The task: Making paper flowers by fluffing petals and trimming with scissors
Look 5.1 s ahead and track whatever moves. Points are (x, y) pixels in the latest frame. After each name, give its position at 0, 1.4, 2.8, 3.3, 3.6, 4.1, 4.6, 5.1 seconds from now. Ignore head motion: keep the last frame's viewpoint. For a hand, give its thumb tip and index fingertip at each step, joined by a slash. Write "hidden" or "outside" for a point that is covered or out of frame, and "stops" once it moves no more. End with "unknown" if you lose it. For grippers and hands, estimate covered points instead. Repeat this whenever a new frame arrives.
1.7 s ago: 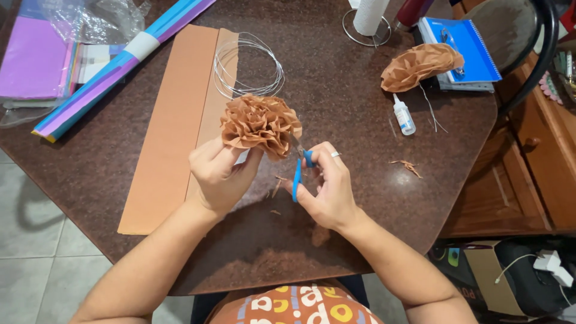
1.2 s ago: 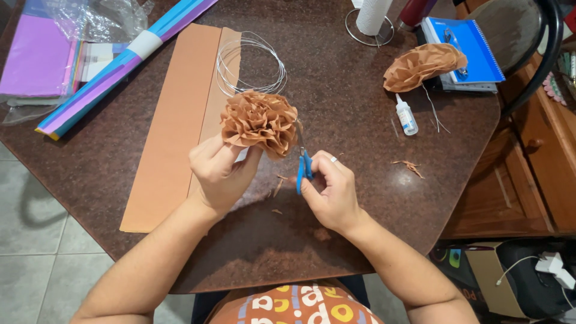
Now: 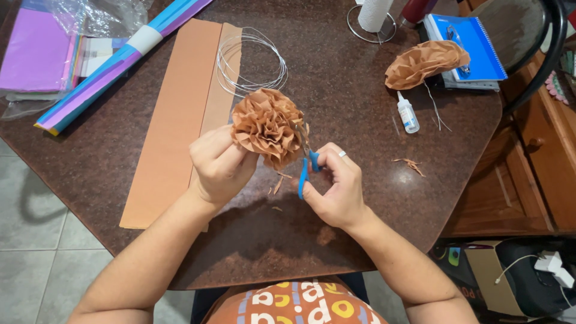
small brown paper flower: (269, 127) (266, 122) (313, 138) (334, 115) (320, 123) (293, 127) (272, 110) (269, 105)
blue-handled scissors: (307, 160) (344, 136) hidden hidden (330, 152) (330, 152) (326, 137) (360, 124)
left hand: (253, 135)/(253, 150) (245, 128)/(247, 137) (277, 130)/(285, 113) (268, 126)/(275, 116) (296, 151)/(298, 139) (302, 146)/(291, 157) (275, 123)/(272, 122) (266, 123)/(267, 123)
right hand: (292, 176)/(315, 176) (330, 140)/(338, 150) (318, 137)/(323, 131) (316, 128)/(309, 137) (307, 147)/(304, 144) (291, 161)/(286, 163) (337, 143)/(340, 135) (348, 122)/(350, 127)

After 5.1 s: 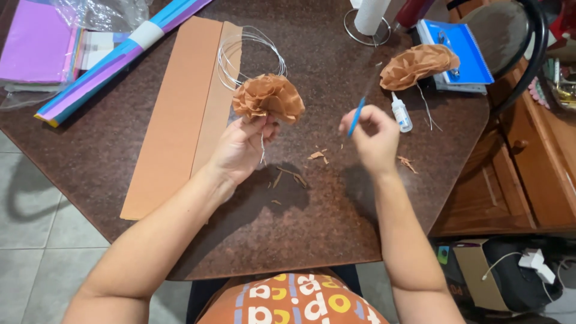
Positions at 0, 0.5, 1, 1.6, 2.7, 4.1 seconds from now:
small brown paper flower: (268, 99) (273, 110) (270, 109) (271, 113) (272, 121) (287, 134)
blue-handled scissors: (358, 114) (318, 134) (316, 136) (315, 139) (310, 146) (288, 167)
left hand: (265, 116)/(266, 116) (270, 125)/(272, 123) (267, 124)/(268, 122) (262, 130)/(263, 125) (260, 129)/(256, 132) (291, 144)/(285, 141)
right hand: (344, 117)/(346, 122) (302, 154)/(325, 139) (311, 150)/(322, 153) (308, 154)/(323, 152) (307, 155)/(326, 158) (285, 153)/(292, 159)

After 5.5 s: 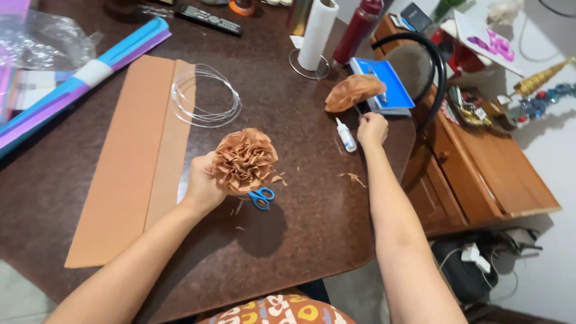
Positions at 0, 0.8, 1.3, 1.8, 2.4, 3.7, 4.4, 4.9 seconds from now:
small brown paper flower: (245, 161) (192, 123) (194, 119) (194, 119) (199, 119) (196, 110) (209, 117) (224, 120)
large brown paper flower: (355, 92) (284, 106) (290, 94) (285, 68) (281, 122) (286, 69) (355, 59) (351, 86)
left hand: (244, 173)/(237, 175) (218, 138)/(202, 115) (182, 119)/(191, 107) (193, 129)/(190, 112) (191, 126)/(196, 111) (217, 121)/(210, 111) (230, 131)/(228, 131) (241, 142)/(241, 144)
right hand: (363, 119)/(362, 117) (296, 110)/(294, 107) (293, 106)/(293, 103) (288, 109)/(290, 107) (283, 112)/(280, 115) (289, 108)/(283, 107) (367, 91)/(362, 90) (365, 112)/(367, 110)

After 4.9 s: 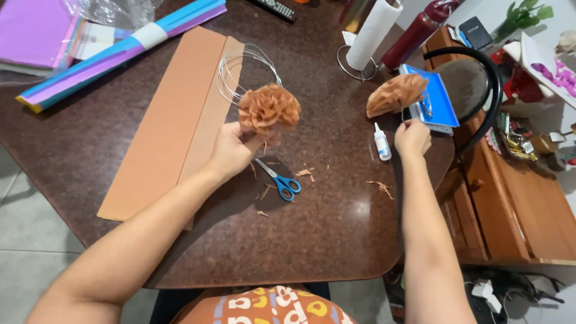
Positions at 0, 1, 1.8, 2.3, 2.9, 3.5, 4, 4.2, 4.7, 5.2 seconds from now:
small brown paper flower: (268, 109) (411, 133) (416, 137) stops
blue-handled scissors: (280, 181) (284, 183) (311, 151) (338, 136) stops
brown paper trimmings: (279, 184) (279, 184) (279, 184) (290, 186) (344, 190) (387, 192) stops
purple tissue paper pack in plastic: (38, 29) (38, 29) (38, 29) (38, 29) (38, 29) (38, 29) outside outside outside outside
left hand: (277, 133)/(277, 136) (268, 165)/(276, 157) (255, 140)/(262, 135) (251, 119)/(256, 113) (250, 126)/(253, 119) (163, 111)/(157, 97) (22, 72)/(27, 62) (13, 48)/(17, 44) (53, 85)/(61, 68) (50, 78)/(64, 72)
right hand: (404, 124)/(406, 122) (408, 159)/(411, 158) (321, 164)/(320, 165) (224, 247)/(225, 200) (356, 186)/(371, 163) (322, 208)/(313, 191) (352, 213)/(351, 192) (328, 217)/(322, 200) stops

